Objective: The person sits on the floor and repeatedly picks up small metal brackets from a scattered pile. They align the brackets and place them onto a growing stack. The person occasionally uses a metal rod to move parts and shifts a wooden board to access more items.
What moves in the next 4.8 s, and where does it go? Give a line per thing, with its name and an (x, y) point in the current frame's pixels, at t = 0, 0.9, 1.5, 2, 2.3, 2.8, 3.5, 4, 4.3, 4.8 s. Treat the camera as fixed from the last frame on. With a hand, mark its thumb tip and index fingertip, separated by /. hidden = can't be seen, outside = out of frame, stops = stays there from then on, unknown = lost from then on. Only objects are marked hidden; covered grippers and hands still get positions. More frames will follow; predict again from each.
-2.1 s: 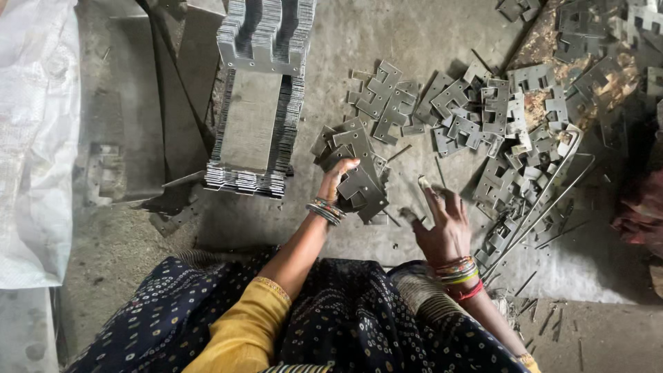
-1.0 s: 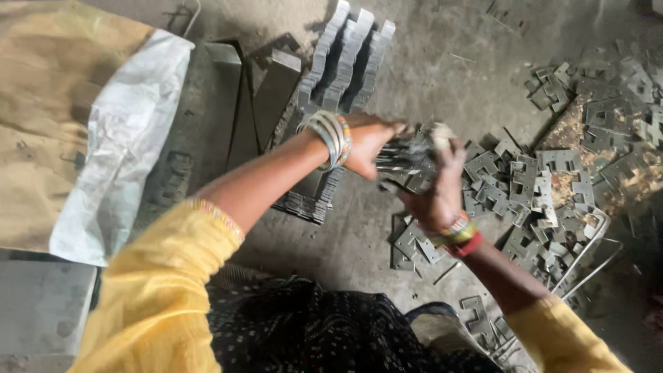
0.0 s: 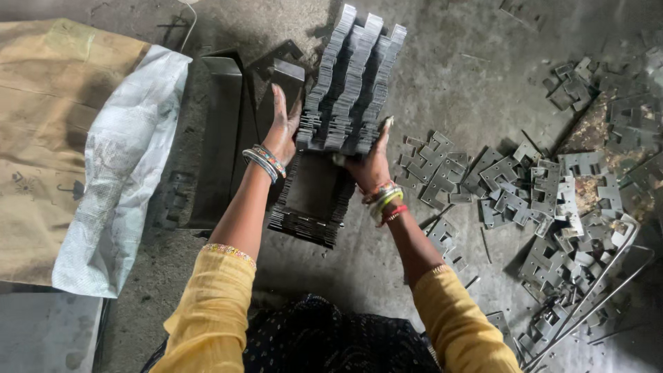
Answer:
left hand: (268, 90)/(283, 90) (447, 192)/(436, 178) (463, 245)/(454, 215) (431, 250)/(436, 239) (408, 230)/(410, 220) (411, 233)/(398, 237) (408, 231)/(398, 236) (408, 226)/(400, 231) (407, 227)/(395, 229) (415, 236)/(400, 233)
right hand: (335, 163)/(377, 114) (493, 202)/(504, 178) (457, 274)/(477, 256) (463, 275)/(482, 260) (459, 279)/(462, 266) (455, 293)/(457, 284) (455, 300)/(457, 290) (463, 298)/(466, 285) (460, 304)/(464, 291) (461, 306)/(462, 292)

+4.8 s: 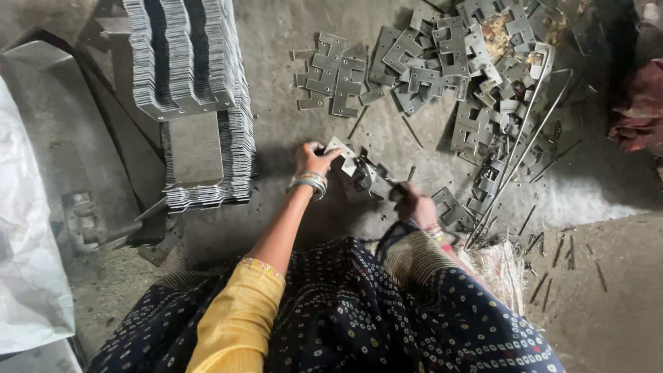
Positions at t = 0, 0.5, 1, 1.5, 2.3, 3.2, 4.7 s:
bunch of notched metal brackets: (344, 157) (321, 149) (328, 137) (337, 148) (365, 155) (352, 158) (306, 159)
left hand: (338, 150)/(323, 153) (312, 125)/(309, 118) (333, 130)/(321, 111) (341, 138)/(348, 127) (345, 123)/(365, 135) (336, 125)/(360, 131) (305, 133)/(324, 141)
right hand: (401, 199)/(399, 186) (430, 130)/(429, 119) (355, 168)/(360, 148) (393, 171)/(397, 155) (439, 135)/(434, 112) (427, 145)/(419, 129) (422, 126)/(420, 118)

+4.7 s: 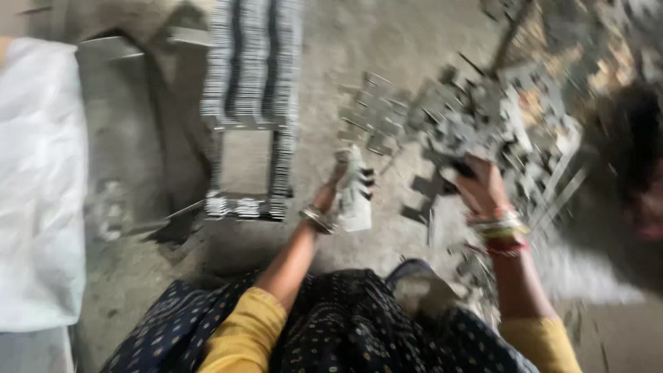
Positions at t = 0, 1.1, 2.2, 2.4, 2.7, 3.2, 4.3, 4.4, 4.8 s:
long U-bent metal rod: (544, 197) hidden (536, 231) (545, 220) (552, 200) (509, 209) (507, 158) stops
bunch of notched metal brackets: (354, 192) outside (345, 192) (351, 200) (339, 189) (330, 188) (334, 199) (335, 204) (327, 214)
left hand: (358, 169)/(373, 178) outside (350, 157)/(355, 155) (360, 186)/(354, 182) (348, 189)/(342, 193) (340, 184)/(326, 189) (345, 193)/(344, 196) (343, 196)/(346, 196) (318, 191)/(322, 202)
right hand: (464, 180)/(462, 172) (162, 176)/(171, 160) (507, 250)/(522, 252) (525, 246)/(534, 249) (517, 231)/(522, 223) (493, 225)/(510, 208) (426, 193)/(429, 172) (396, 187)/(385, 160) (385, 189)/(372, 179)

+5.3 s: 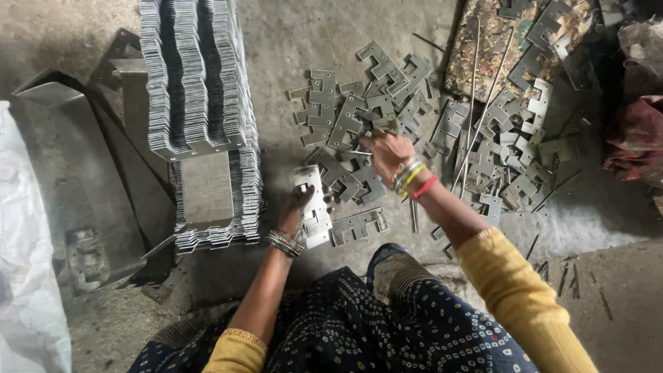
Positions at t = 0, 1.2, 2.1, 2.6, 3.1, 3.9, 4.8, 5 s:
bunch of notched metal brackets: (313, 205) (326, 177) (333, 165) (330, 169) (336, 163) (326, 168) stops
notched metal bracket: (382, 67) (382, 67) (384, 50) hidden hidden hidden hidden hidden
left hand: (313, 190)/(325, 190) (306, 155)/(339, 165) (317, 135)/(345, 145) (301, 147)/(323, 143) (300, 142)/(331, 137) (315, 144)/(333, 146) (313, 140)/(338, 150) (288, 139)/(323, 137)
right hand: (384, 156)/(360, 140) (422, 115)/(399, 105) (391, 70)/(397, 44) (419, 92)/(393, 71) (397, 117)/(382, 94) (400, 105)/(379, 95) (370, 91)/(369, 70) (367, 113)/(362, 89)

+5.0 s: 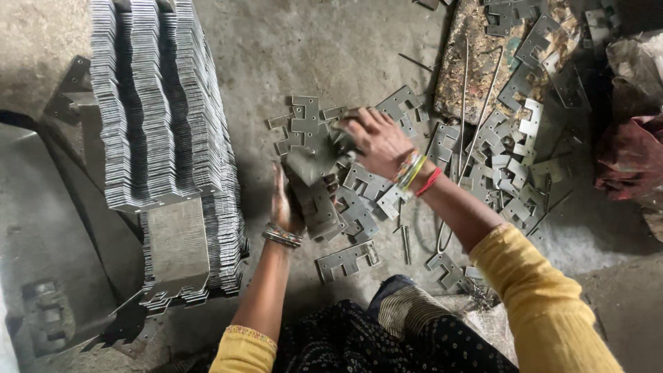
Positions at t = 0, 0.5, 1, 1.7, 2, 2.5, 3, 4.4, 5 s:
bunch of notched metal brackets: (316, 202) (310, 199) (306, 202) (302, 194) (306, 196) (301, 211) (298, 197) (307, 212) (302, 212)
notched metal bracket: hidden hidden hidden (357, 132) (320, 166) (206, 117) (94, 250) stops
left hand: (272, 171)/(309, 166) (288, 175)/(311, 172) (287, 183)/(311, 187) (295, 192)/(300, 181) (307, 192)/(307, 182) (274, 195)/(304, 189) (258, 192)/(301, 176) (271, 192)/(307, 193) (272, 193)/(316, 194)
right hand: (354, 140)/(348, 116) (411, 119)/(393, 105) (392, 134)/(376, 128) (365, 141)/(351, 131) (340, 177)/(331, 160) (221, 171)/(205, 107) (345, 165)/(339, 142) (381, 178)/(374, 165) (406, 204)/(391, 193)

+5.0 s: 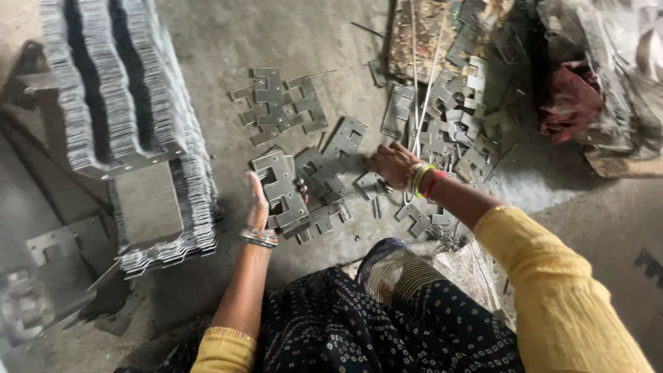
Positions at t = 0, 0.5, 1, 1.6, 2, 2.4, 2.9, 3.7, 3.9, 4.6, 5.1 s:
bunch of notched metal brackets: (280, 189) (285, 190) (281, 197) (286, 188) (268, 195) (264, 201) (264, 196) (273, 198) (274, 200) (275, 200) (282, 197)
notched metal bracket: hidden hidden hidden hidden hidden (279, 161) (276, 64) stops
notched metal hinge bracket: (321, 221) (321, 221) (321, 221) (321, 221) (321, 221) (321, 221) (321, 221) (321, 221) (314, 219) (333, 194) (344, 193)
left hand: (247, 172)/(292, 170) (260, 177)/(294, 175) (243, 182)/(269, 174) (241, 185)/(253, 177) (243, 187)/(266, 177) (226, 193)/(254, 184) (239, 186)/(271, 184) (239, 184)/(273, 178) (245, 186)/(277, 180) (251, 190)/(283, 184) (274, 191)/(288, 185)
right hand: (383, 174)/(368, 165) (384, 168)/(368, 158) (353, 151)/(333, 144) (337, 180)/(343, 144) (326, 166)/(318, 149) (293, 170)/(297, 140) (316, 171)/(320, 151) (322, 201)/(320, 182) (322, 229)/(314, 205) (347, 188)/(349, 169) (343, 198)/(342, 174)

